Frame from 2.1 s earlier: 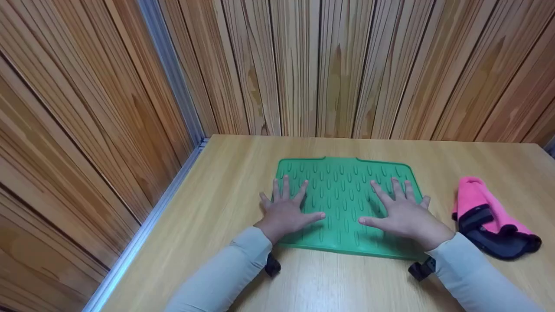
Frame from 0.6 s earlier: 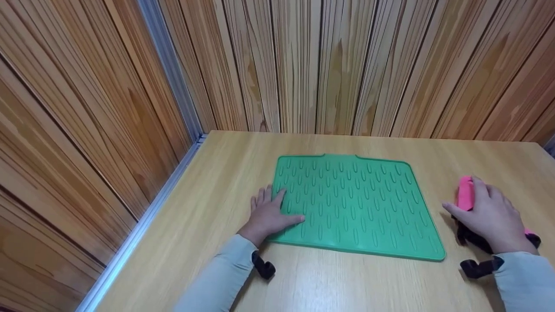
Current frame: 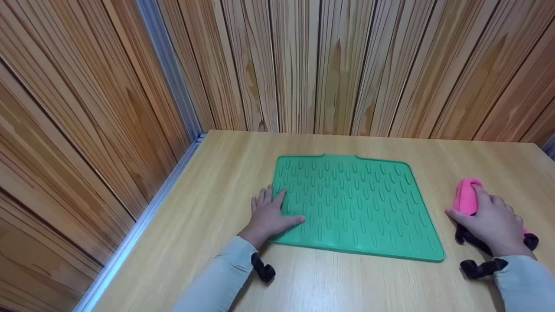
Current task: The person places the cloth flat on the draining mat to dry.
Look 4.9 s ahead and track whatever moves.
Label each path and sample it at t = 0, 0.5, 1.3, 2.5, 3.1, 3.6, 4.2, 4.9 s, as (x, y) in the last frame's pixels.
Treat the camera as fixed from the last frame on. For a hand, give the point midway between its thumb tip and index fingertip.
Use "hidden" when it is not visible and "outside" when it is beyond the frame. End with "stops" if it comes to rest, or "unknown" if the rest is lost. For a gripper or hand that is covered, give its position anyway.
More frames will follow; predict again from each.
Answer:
pink cloth with black trim: (486, 217) (484, 216) (480, 215) (460, 204) (425, 198) (400, 196) (377, 197) (368, 205)
right hand: (468, 196) (468, 196) (471, 196) (457, 179) (420, 174) (395, 174) (371, 175) (358, 186)

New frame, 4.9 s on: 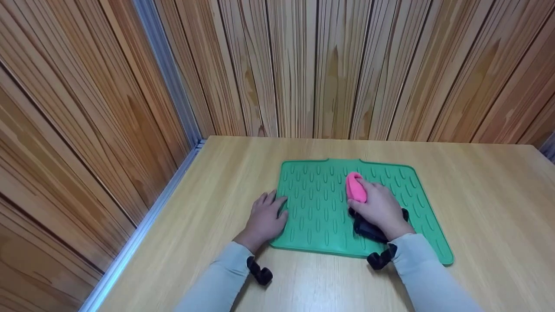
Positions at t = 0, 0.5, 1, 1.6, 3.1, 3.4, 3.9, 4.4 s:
left hand: (290, 205) (290, 204) (295, 203) (331, 210) (343, 214) (332, 211) (312, 206) (304, 203)
right hand: (358, 189) (356, 188) (377, 187) (387, 198) (392, 211) (398, 208) (415, 201) (420, 199)

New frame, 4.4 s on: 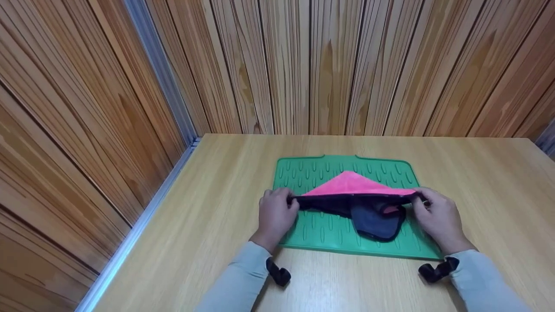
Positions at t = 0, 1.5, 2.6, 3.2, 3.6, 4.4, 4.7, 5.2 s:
left hand: (299, 200) (303, 202) (304, 203) (302, 203) (300, 198) (310, 204) (306, 202) (299, 199)
right hand: (416, 194) (398, 197) (403, 199) (404, 197) (414, 191) (398, 199) (402, 196) (411, 195)

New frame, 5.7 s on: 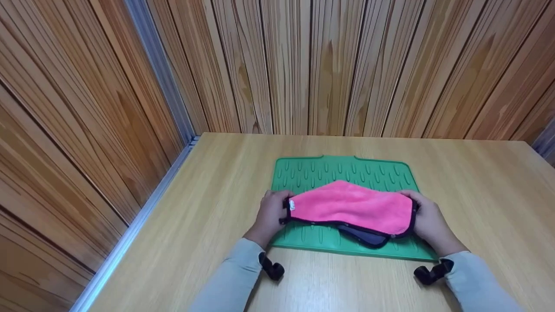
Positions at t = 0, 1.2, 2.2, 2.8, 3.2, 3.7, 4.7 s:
left hand: (300, 205) (298, 203) (297, 199) (296, 196) (295, 195) (296, 198) (297, 199)

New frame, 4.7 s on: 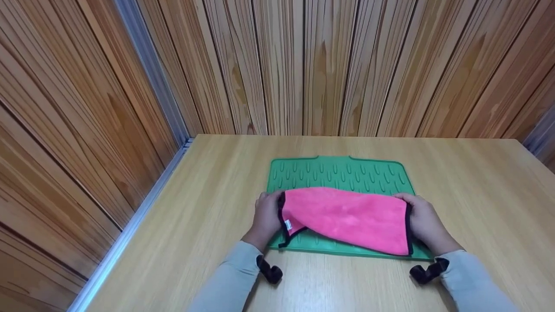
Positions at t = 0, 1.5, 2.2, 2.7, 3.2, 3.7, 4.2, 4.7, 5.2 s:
pink cloth with black trim: (346, 216) (347, 219) (347, 220) (347, 216) (345, 206) (345, 193) (345, 198) (344, 204) (344, 205)
left hand: (293, 201) (292, 199) (300, 207) (294, 200) (287, 177) (288, 160) (290, 169) (290, 184) (290, 187)
right hand: (397, 203) (401, 203) (395, 207) (399, 195) (398, 173) (398, 154) (394, 167) (389, 190) (390, 191)

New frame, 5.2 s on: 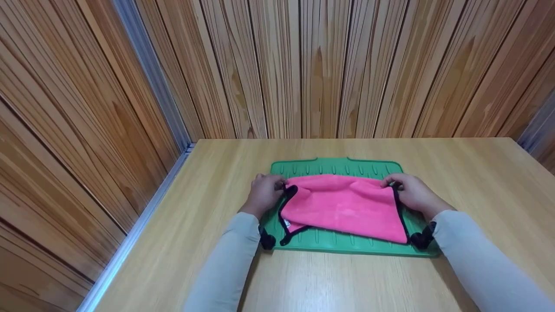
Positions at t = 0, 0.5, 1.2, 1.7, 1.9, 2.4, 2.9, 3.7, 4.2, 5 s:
left hand: (290, 188) (289, 200) (293, 222) (297, 223) (296, 221) (293, 217) (286, 228) (288, 226) (288, 222) (293, 202)
right hand: (387, 191) (403, 194) (404, 214) (396, 219) (400, 216) (403, 217) (397, 226) (397, 225) (396, 224) (395, 204)

